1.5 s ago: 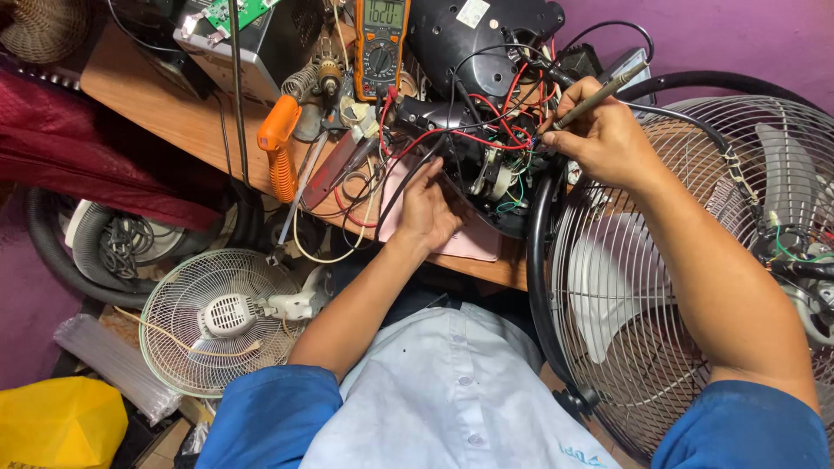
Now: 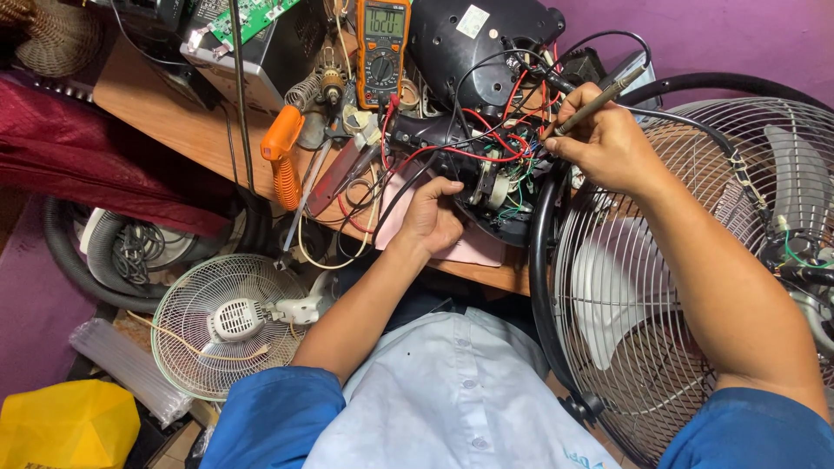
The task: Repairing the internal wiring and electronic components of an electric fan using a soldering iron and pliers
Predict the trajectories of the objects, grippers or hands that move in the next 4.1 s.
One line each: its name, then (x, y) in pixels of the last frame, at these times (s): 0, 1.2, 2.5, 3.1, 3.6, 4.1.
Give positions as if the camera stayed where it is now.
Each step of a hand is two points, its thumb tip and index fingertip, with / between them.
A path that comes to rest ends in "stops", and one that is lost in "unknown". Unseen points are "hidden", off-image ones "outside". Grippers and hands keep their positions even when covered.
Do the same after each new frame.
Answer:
slim metal hand tool: (596, 103) (607, 101) (609, 97) (593, 98) (559, 103) (561, 108)
bundle of coloured fan wires: (516, 141) (516, 141) (534, 156) stops
left hand: (461, 188)/(468, 175) (513, 315)/(579, 287) (533, 162)/(525, 146) (533, 151)/(523, 150) (527, 160)/(518, 148) (526, 154)/(539, 129)
right hand: (549, 144)/(565, 127) (553, 142)/(573, 121) (557, 142)/(569, 120) (570, 145)/(577, 125) (542, 154)/(560, 141) (551, 151)/(546, 134)

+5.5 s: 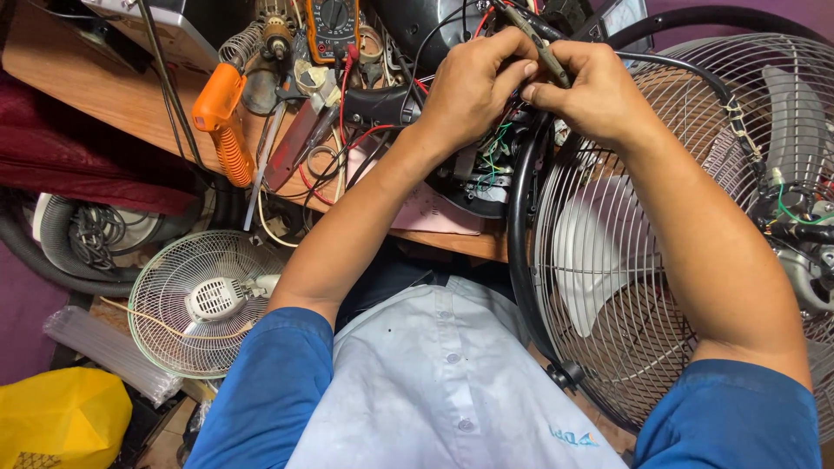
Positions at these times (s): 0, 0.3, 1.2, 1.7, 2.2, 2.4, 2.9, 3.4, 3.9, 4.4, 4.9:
slim metal hand tool: (537, 44) (539, 41) (533, 37) (519, 51) (522, 61) (517, 74) (581, 10) (571, 21) (543, 29) (561, 11) (530, 56)
bundle of coloured fan wires: (513, 102) (516, 90) (520, 88) hidden hidden hidden (524, 102) (528, 99) (529, 95) (497, 105) (497, 105)
left hand: (530, 65)/(526, 68) (506, 88)/(504, 60) (512, 97)/(512, 95) (511, 110)/(525, 91) (523, 99)/(524, 102) (534, 88)/(525, 81) (501, 98)/(518, 101) (523, 105)/(514, 107) (519, 99)/(514, 101) (476, 78)/(491, 60) (466, 158)/(459, 147)
right hand: (528, 93)/(539, 90) (525, 80)/(543, 86) (530, 75)/(536, 84) (537, 82)/(541, 93) (545, 89)/(556, 98) (538, 103)/(554, 105) (568, 25)/(584, 50) (562, 39)/(559, 46) (543, 56)/(551, 68) (560, 30)/(549, 32) (544, 93)/(519, 62)

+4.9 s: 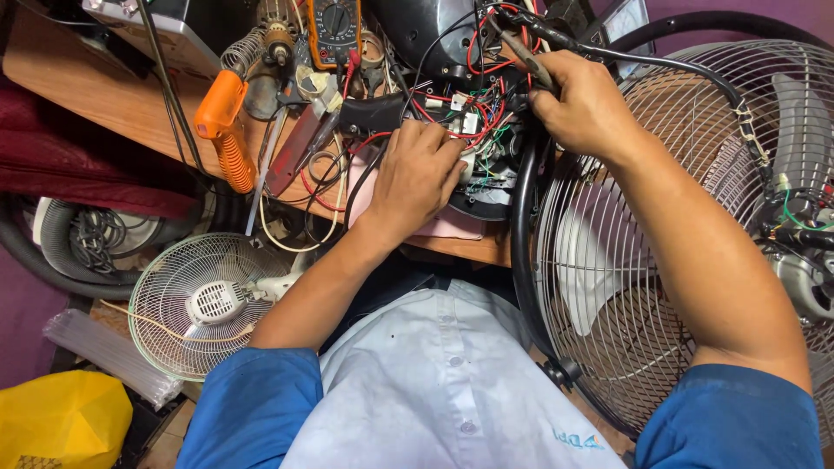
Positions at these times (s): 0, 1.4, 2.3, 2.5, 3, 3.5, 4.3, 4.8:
slim metal hand tool: (528, 59) (526, 62) (517, 67) (518, 74) (529, 63) (527, 64) (525, 64) (523, 72)
left hand: (463, 161)/(456, 150) (459, 133)/(458, 111) (451, 120)/(447, 104) (451, 118)/(446, 105) (473, 135)/(483, 112) (455, 167)/(458, 157) (470, 166)/(466, 167) (500, 188)/(491, 185)
right hand: (541, 96)/(517, 65) (526, 118)/(527, 98) (540, 111)/(547, 101) (544, 107)/(529, 100) (537, 104)/(538, 100) (543, 107)/(536, 97) (534, 104)/(531, 95) (523, 108)/(523, 99)

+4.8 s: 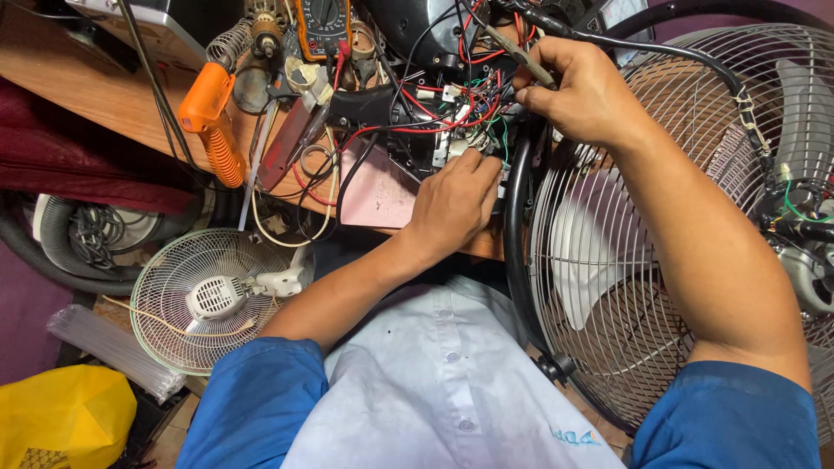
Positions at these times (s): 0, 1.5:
slim metal hand tool: (523, 57) (524, 25)
left hand: (500, 179)/(491, 176) (475, 97)/(479, 98)
right hand: (523, 96)/(523, 86) (544, 66)/(518, 58)

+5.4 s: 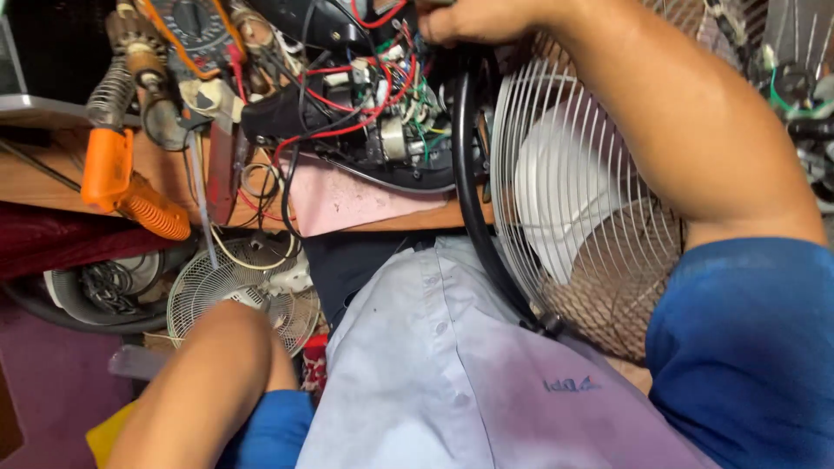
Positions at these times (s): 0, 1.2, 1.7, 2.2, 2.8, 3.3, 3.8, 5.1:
slim metal hand tool: hidden (407, 24) (393, 36) (385, 50) (397, 17) outside outside outside
bundle of coloured fan wires: (401, 89) (415, 77) (419, 80) (419, 78) (418, 76) (407, 76) (428, 58) (429, 54)
left hand: outside/(220, 458) (400, 76)/(398, 88) (407, 75)/(405, 80) (398, 79)/(392, 96) (403, 82)/(402, 85) (373, 87)/(379, 75) (421, 77)/(411, 81) (418, 62)/(408, 78)
right hand: (429, 38)/(430, 37) (421, 84)/(402, 56) (421, 83)/(409, 52) (434, 80)/(410, 53) (413, 75)/(411, 61) (441, 45)/(424, 32) (430, 46)/(416, 30) (436, 46)/(424, 39)

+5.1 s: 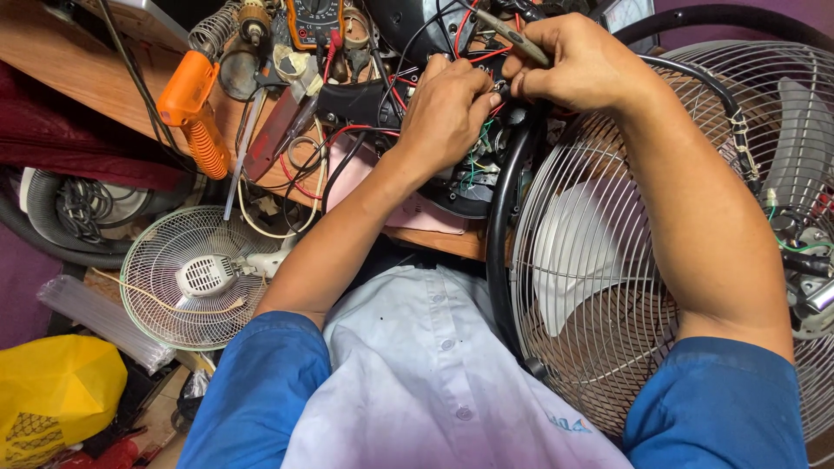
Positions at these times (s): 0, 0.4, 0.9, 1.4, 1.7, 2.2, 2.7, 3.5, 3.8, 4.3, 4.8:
slim metal hand tool: (512, 38) (509, 48) (505, 49) (516, 46) (511, 43) (519, 34) (508, 48) (502, 49) (490, 52) (486, 54) (473, 73)
left hand: (498, 95)/(482, 105) (497, 96)/(482, 104) (498, 100)/(476, 109) (498, 101)/(481, 108) (497, 99)/(488, 102) (495, 97)/(491, 97) (494, 95)/(494, 99) (489, 88)/(489, 88) (493, 87)/(486, 93) (474, 113)/(484, 94) (471, 107)/(471, 97)
right hand: (517, 87)/(510, 78) (502, 79)/(524, 87) (516, 97)/(523, 90) (506, 84)/(526, 100) (521, 94)/(524, 88) (507, 71)/(517, 86) (516, 93)/(516, 91) (499, 105)/(504, 67) (496, 113)/(499, 69) (503, 112)/(493, 74) (500, 114)/(489, 78)

